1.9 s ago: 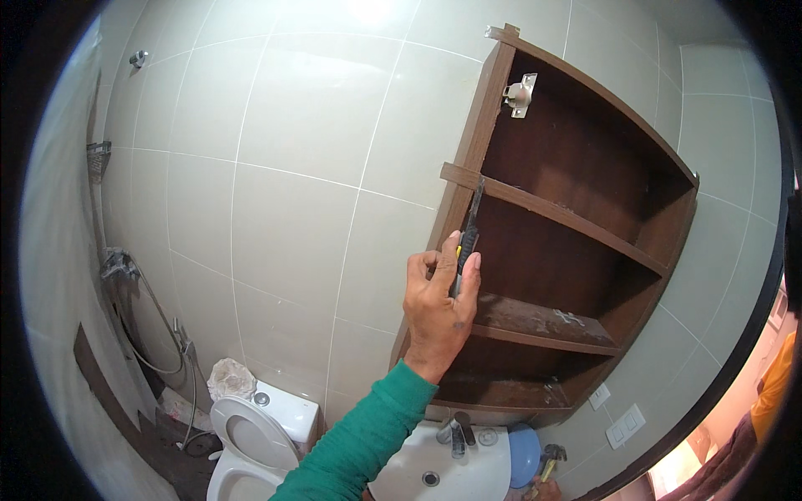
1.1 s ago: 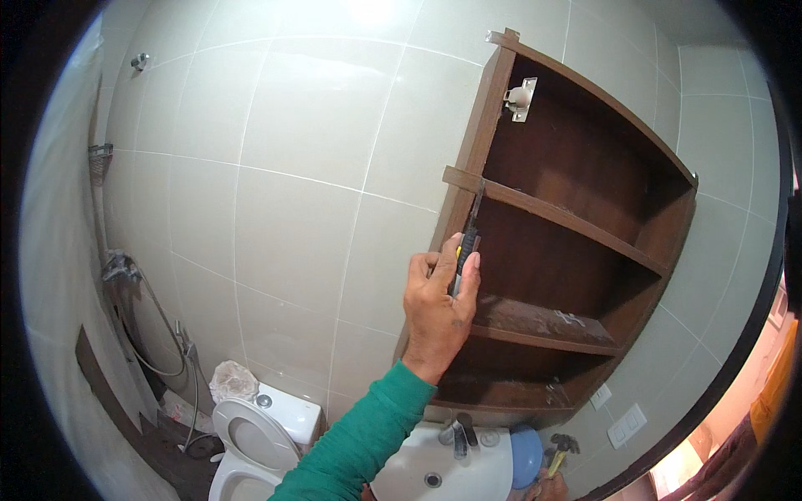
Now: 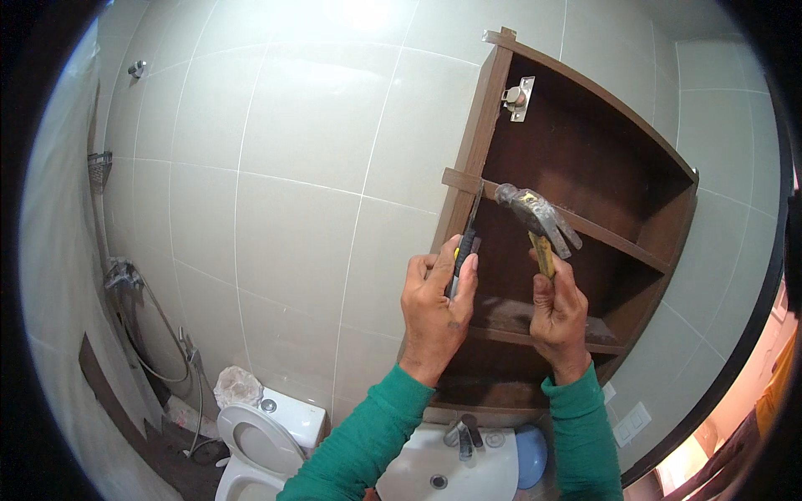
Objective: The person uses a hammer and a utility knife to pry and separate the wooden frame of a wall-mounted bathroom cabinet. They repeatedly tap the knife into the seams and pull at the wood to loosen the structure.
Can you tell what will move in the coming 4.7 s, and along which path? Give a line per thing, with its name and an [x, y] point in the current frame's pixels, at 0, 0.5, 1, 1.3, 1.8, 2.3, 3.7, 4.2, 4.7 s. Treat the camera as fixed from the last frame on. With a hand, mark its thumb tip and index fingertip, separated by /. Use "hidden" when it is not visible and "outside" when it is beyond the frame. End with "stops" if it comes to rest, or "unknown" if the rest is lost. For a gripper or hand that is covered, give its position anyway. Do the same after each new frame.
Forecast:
claw hammer with yellow handle: [541, 244] [551, 235] [543, 244] [546, 242] [553, 237] [557, 240] [554, 254] [541, 241] [535, 235]
right hand: [535, 277]/[540, 253] [543, 267]/[547, 245] [536, 273]/[543, 248] [537, 271]/[544, 246] [546, 269]/[546, 247] [550, 270]/[547, 251] [550, 281]/[550, 254] [531, 271]/[540, 247] [532, 266]/[537, 239]

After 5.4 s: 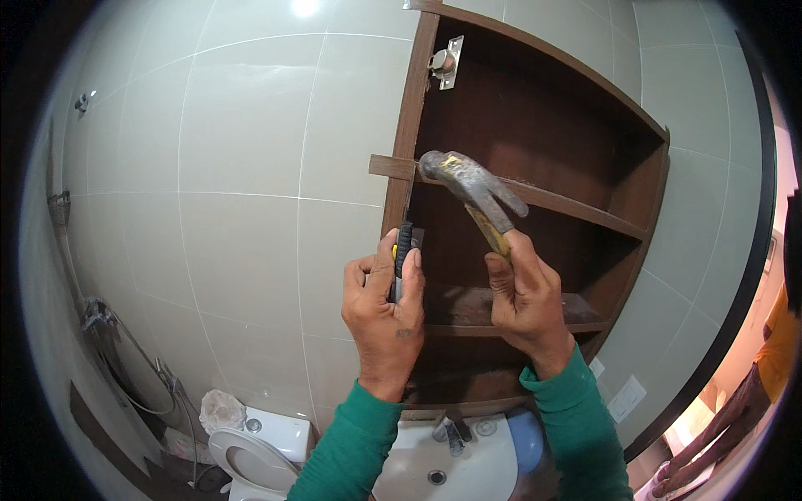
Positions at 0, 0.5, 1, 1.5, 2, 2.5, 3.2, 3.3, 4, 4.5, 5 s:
black and yellow utility knife: [405, 240] [409, 240] [409, 239] [408, 240] [410, 239] [409, 239] [410, 238] [409, 239] [308, 271] [346, 147] [430, 196]
claw hammer with yellow handle: [486, 225] [485, 221] [489, 219] [480, 220] [494, 212] [479, 216] [484, 211] [491, 214] [697, 305] [704, 362] [692, 376]
left hand: [414, 259]/[395, 232] [419, 261]/[400, 233] [419, 261]/[398, 234] [418, 262]/[398, 233] [419, 260]/[400, 233] [420, 260]/[401, 232] [415, 257]/[400, 233] [415, 257]/[400, 232] [339, 285]/[323, 259] [386, 165]/[377, 169] [403, 206]/[394, 193]
right hand: [485, 260]/[489, 224] [483, 257]/[488, 222] [484, 256]/[489, 220] [482, 256]/[485, 221] [494, 258]/[500, 216] [485, 256]/[489, 220] [485, 252]/[492, 215] [482, 251]/[489, 215] [679, 342]/[645, 286] [695, 384]/[673, 345] [685, 388]/[664, 361]

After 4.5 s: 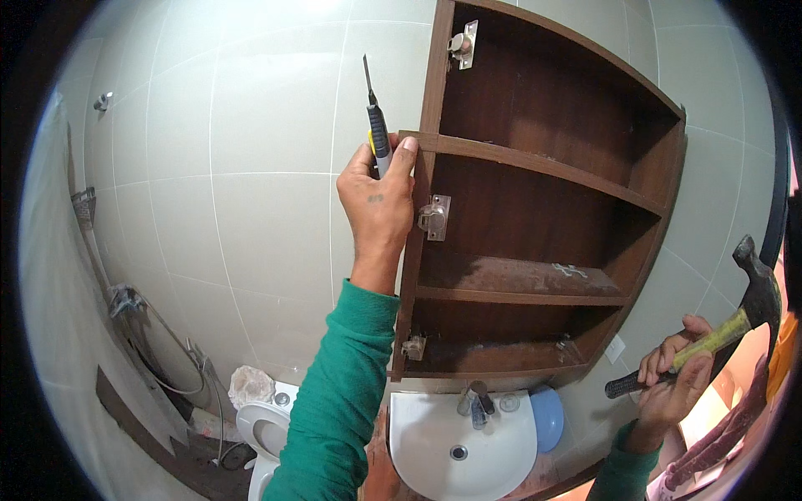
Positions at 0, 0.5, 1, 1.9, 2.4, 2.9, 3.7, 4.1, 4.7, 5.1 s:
black and yellow utility knife: [377, 125] [457, 168] [391, 167] [363, 149] [361, 132] [361, 163] [426, 456] [505, 453] [509, 377] [481, 245]
claw hammer with yellow handle: [717, 338] [706, 354] [698, 363] [676, 375] [659, 387] [610, 410] [541, 494] [535, 477] hidden hidden
brown wood edging strip: [417, 140] [421, 151] [424, 162] [420, 148] [419, 139] [416, 147] stops
left hand: [415, 141]/[407, 145] [432, 178]/[423, 166] [418, 178]/[408, 179] [403, 149]/[396, 152] [406, 136]/[397, 137] [397, 162]/[392, 166] [428, 468]/[431, 464] [512, 472]/[495, 458] [496, 414]/[479, 386] [412, 184]/[389, 162]
right hand: [708, 359]/[687, 319] [699, 365]/[679, 338] [695, 374]/[677, 357] [671, 389]/[652, 384] [655, 402]/[636, 401] [601, 435]/[598, 430] outside/[544, 500] [533, 489]/[540, 480] [503, 394]/[498, 374] [475, 259]/[490, 227]

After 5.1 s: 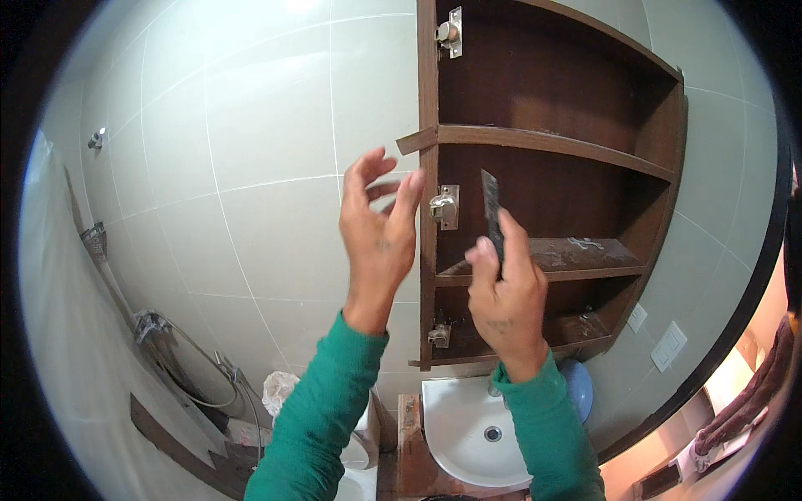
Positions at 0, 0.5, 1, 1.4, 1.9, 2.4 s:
black and yellow utility knife: [495, 229] [454, 173] [453, 170] [455, 168] [458, 153] [456, 156]
brown wood edging strip: [416, 142] [429, 136] stops
left hand: [419, 177]/[394, 158] [422, 136]/[424, 141] [423, 135]/[427, 142] stops
right hand: [491, 244]/[502, 210] [450, 196]/[464, 159] [446, 192]/[465, 155] [448, 189]/[466, 152] [445, 196]/[473, 155] [439, 204]/[471, 163]

